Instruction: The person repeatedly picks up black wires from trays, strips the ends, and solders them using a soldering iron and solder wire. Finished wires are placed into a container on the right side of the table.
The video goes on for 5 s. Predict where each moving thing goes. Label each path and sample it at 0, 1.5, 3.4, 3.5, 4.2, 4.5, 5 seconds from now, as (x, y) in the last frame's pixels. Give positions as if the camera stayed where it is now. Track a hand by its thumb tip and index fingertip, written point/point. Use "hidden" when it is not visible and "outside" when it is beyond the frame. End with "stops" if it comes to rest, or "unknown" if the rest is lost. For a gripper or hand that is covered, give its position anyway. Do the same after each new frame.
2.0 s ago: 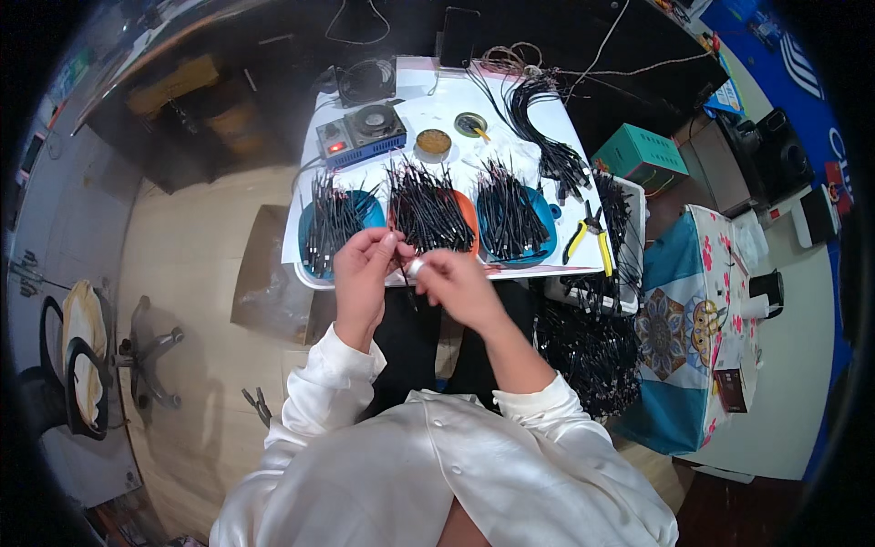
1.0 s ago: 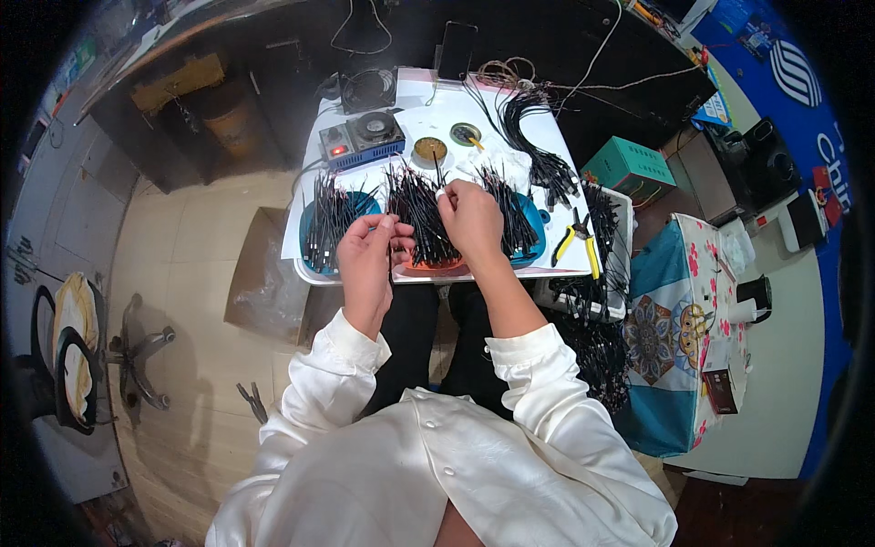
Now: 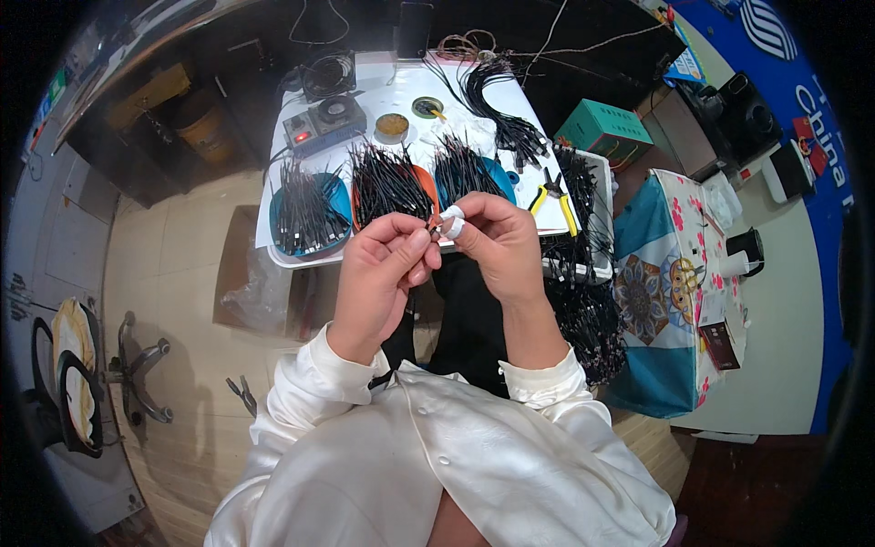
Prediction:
short black cable bunch: (425, 243) (428, 256) (434, 260) (434, 261) (449, 262) (455, 276) (453, 257)
left hand: (418, 232)/(427, 232) (422, 256)/(425, 256) (440, 233)/(450, 223) (441, 235)/(451, 224) (445, 254)/(458, 251) (451, 279)/(465, 279) (448, 262)/(456, 263)
right hand: (446, 225)/(445, 216) (447, 239)/(440, 230) (452, 252)/(455, 241) (455, 253)/(457, 240) (468, 247)/(460, 236) (472, 261)/(463, 246) (475, 214)/(463, 204)

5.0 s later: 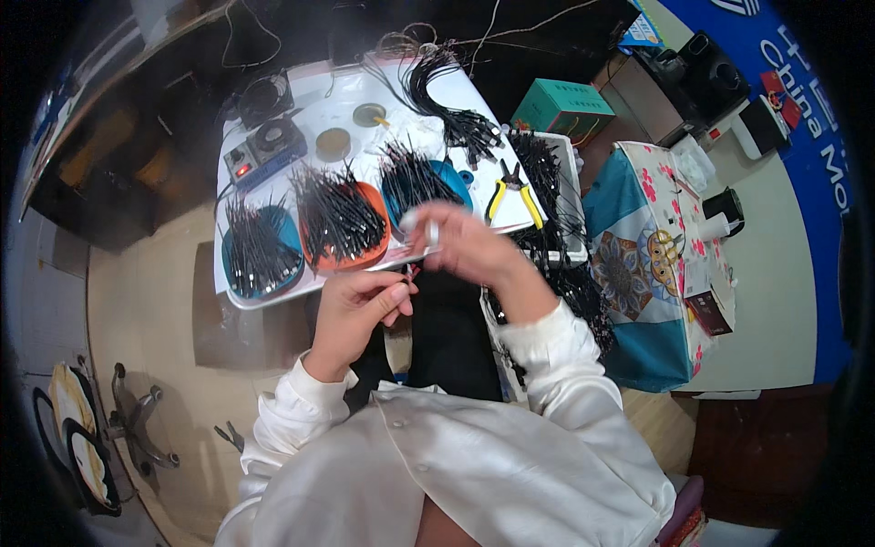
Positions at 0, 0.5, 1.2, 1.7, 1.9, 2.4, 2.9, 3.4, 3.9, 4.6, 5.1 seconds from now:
short black cable bunch: (407, 280) (381, 256) (418, 206) (418, 327) (422, 325) (419, 308) (418, 305) (423, 306) (426, 327) stops
long black USB cable: hidden (467, 123) (409, 306) (434, 298) (433, 302) (423, 299) hidden hidden hidden hidden hidden
left hand: (403, 288)/(412, 285) (382, 254)/(394, 253) (411, 200)/(425, 201) (414, 328)/(428, 328) (414, 321)/(429, 316) (413, 310)/(428, 296) (414, 308)/(421, 290) (420, 312)/(421, 295) (419, 328)/(434, 332) (429, 331)/(441, 333) (427, 334)/(437, 334)
right hand: (427, 227)/(414, 217) (483, 134)/(490, 133) (419, 371)/(420, 357) (454, 285)/(447, 268) (453, 290)/(448, 277) (437, 297)/(433, 284) (435, 303)/(434, 290) (434, 300)/(434, 291) (445, 317)/(436, 305) (445, 315)/(438, 312) (440, 311)/(433, 308)

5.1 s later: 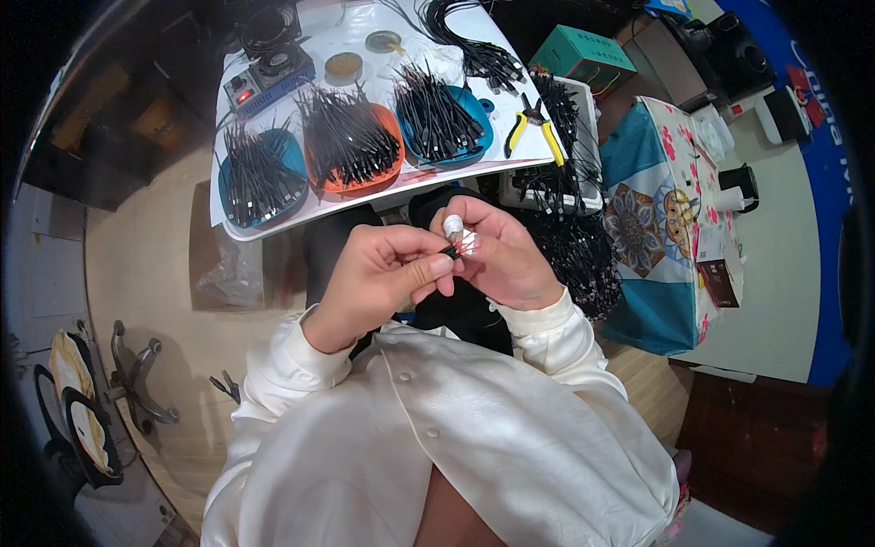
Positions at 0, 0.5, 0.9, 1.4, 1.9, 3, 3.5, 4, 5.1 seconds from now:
short black cable bunch: (450, 253) (446, 251) (442, 265) (433, 248) (420, 273) (431, 282) (427, 285) (428, 296) (433, 301)
left hand: (446, 260)/(457, 261) (444, 256)/(452, 266) (441, 268)/(448, 279) (430, 253)/(438, 264) (419, 275)/(424, 285) (424, 291)/(431, 281) (424, 294)/(431, 288) stops
right hand: (463, 235)/(454, 232) (459, 230)/(448, 234) (453, 251)/(449, 247) (461, 213)/(451, 224) (490, 226)/(480, 216) (467, 287)/(468, 267) (462, 288)/(454, 272) (471, 269)/(470, 256) (463, 294)/(463, 281)

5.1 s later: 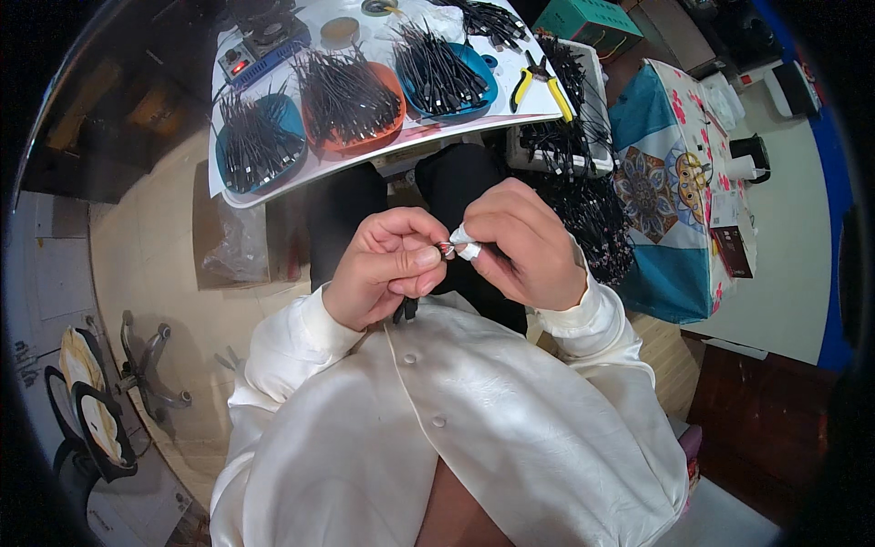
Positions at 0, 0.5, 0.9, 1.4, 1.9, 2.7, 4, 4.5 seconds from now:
short black cable bunch: (439, 252) (436, 243) (442, 249) (441, 253) (437, 257) (437, 257) (406, 181) (330, 23)
left hand: (431, 251)/(441, 242) (425, 243)/(435, 236) (441, 255)/(448, 243) (434, 254)/(445, 246) (426, 257)/(442, 245) (424, 255)/(441, 248) (397, 185)/(402, 169) (328, 16)/(331, 17)
right hand: (471, 245)/(470, 228) (471, 240)/(469, 218) (464, 249)/(463, 242) (470, 244)/(465, 222) (468, 249)/(468, 238) (466, 252)/(466, 237) (499, 168)/(498, 158) (457, 202)/(456, 185)

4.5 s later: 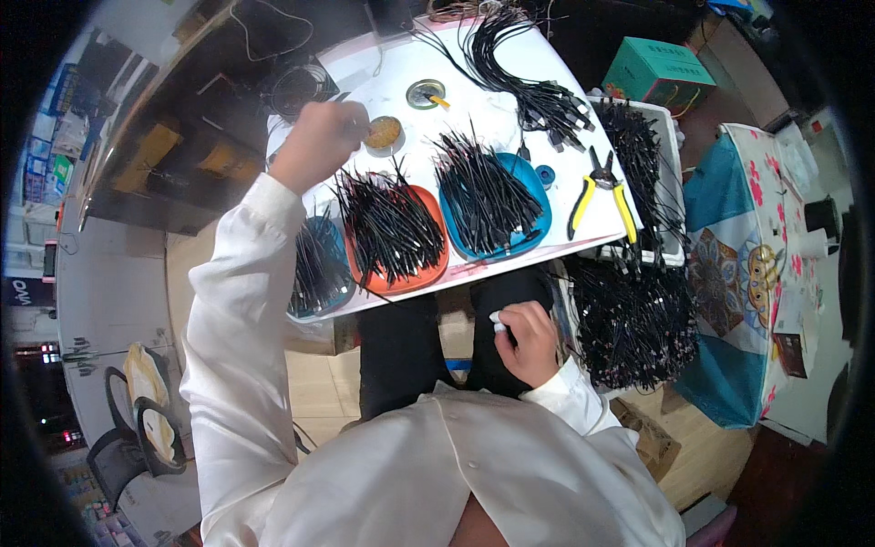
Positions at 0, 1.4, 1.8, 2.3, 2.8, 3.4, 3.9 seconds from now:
short black cable bunch: (364, 139) (298, 145) (299, 139) (300, 134) (300, 132) (364, 287) (442, 386)
left hand: (360, 132)/(364, 130) (293, 150)/(298, 143) (295, 142)/(296, 137) (294, 140)/(296, 134) (292, 138)/(295, 136) (354, 264)/(356, 248) (430, 341)/(444, 328)
right hand: (505, 330)/(503, 318) (506, 332)/(504, 317) (504, 331)/(501, 316) (503, 331)/(502, 315) (503, 331)/(502, 316) (489, 326)/(484, 307) (440, 411)/(457, 393)

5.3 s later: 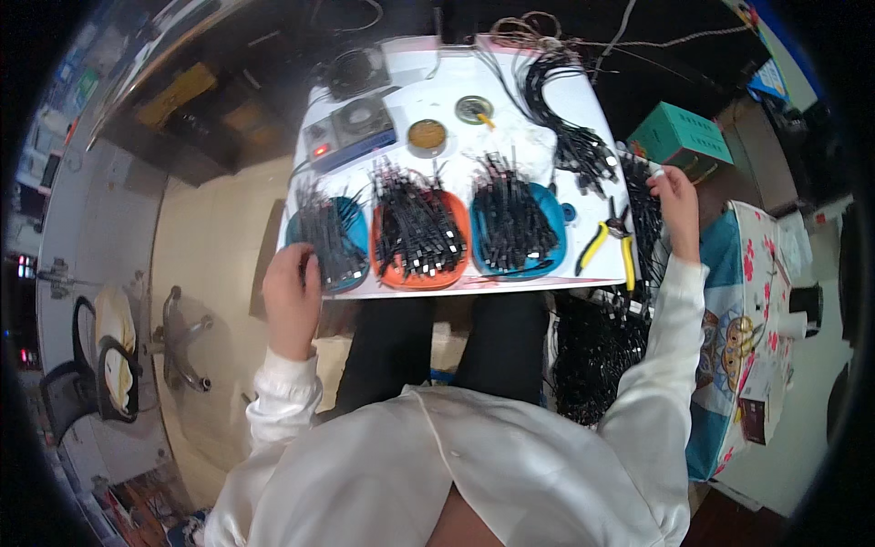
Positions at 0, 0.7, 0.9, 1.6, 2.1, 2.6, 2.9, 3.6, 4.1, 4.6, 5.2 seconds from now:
short black cable: hidden hidden (340, 214) (316, 248) (352, 264) (367, 321) (382, 325) (400, 347) (403, 365) (401, 358) (423, 353)
short black cable: hidden hidden hidden (402, 214) (400, 263) (383, 324) (394, 314) (405, 343) (408, 362) (406, 355) (427, 351)
left hand: (321, 263)/(322, 253) (343, 219)/(339, 221) (342, 214)/(336, 218) (310, 225)/(318, 222) (339, 239)/(348, 235) (355, 295)/(373, 286) (372, 317)/(383, 305) (385, 347)/(400, 337) (387, 362)/(395, 367) (389, 355)/(398, 348) (418, 360)/(429, 343)
right hand: (655, 181)/(651, 182) (394, 233)/(406, 236) (396, 231)/(413, 235) (400, 224)/(416, 218) (403, 248)/(412, 262) (401, 347)/(408, 333) (423, 334)/(426, 318) (415, 339)/(412, 323) (414, 350)/(410, 335) (417, 362)/(419, 352) (434, 347)/(435, 334)

